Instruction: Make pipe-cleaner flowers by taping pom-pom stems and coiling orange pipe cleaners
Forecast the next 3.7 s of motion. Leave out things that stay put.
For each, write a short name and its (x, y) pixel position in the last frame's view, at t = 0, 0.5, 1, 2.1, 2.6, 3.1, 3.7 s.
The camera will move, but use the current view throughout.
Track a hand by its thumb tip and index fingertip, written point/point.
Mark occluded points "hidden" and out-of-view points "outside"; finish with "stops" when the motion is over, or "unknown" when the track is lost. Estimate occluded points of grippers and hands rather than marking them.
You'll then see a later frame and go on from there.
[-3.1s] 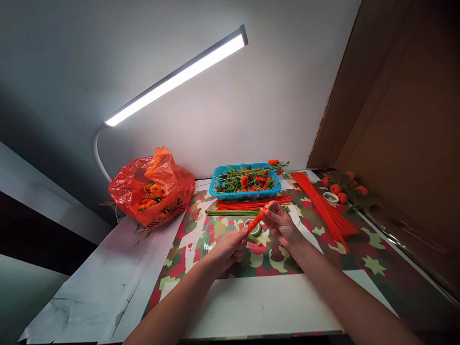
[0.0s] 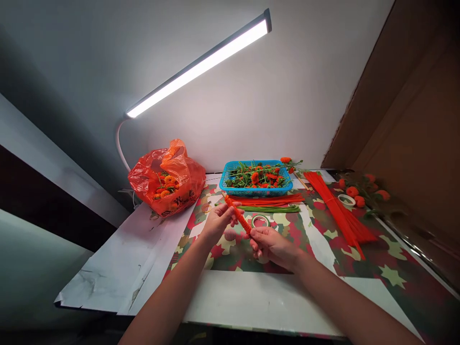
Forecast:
wooden stick with coiled orange pipe cleaner: (241, 218) (241, 221) (247, 222) (244, 231) (246, 222) (248, 219) (244, 217)
left hand: (233, 205)/(238, 204) (231, 205)/(233, 209) (249, 214)/(243, 225) (236, 228)/(238, 227) (243, 215)/(237, 220) (244, 211)/(240, 217) (245, 220)/(248, 210)
right hand: (250, 232)/(246, 241) (249, 234)/(246, 243) (247, 230)/(252, 236) (254, 239)/(252, 250) (249, 230)/(251, 241) (255, 226)/(251, 230) (253, 228)/(253, 237)

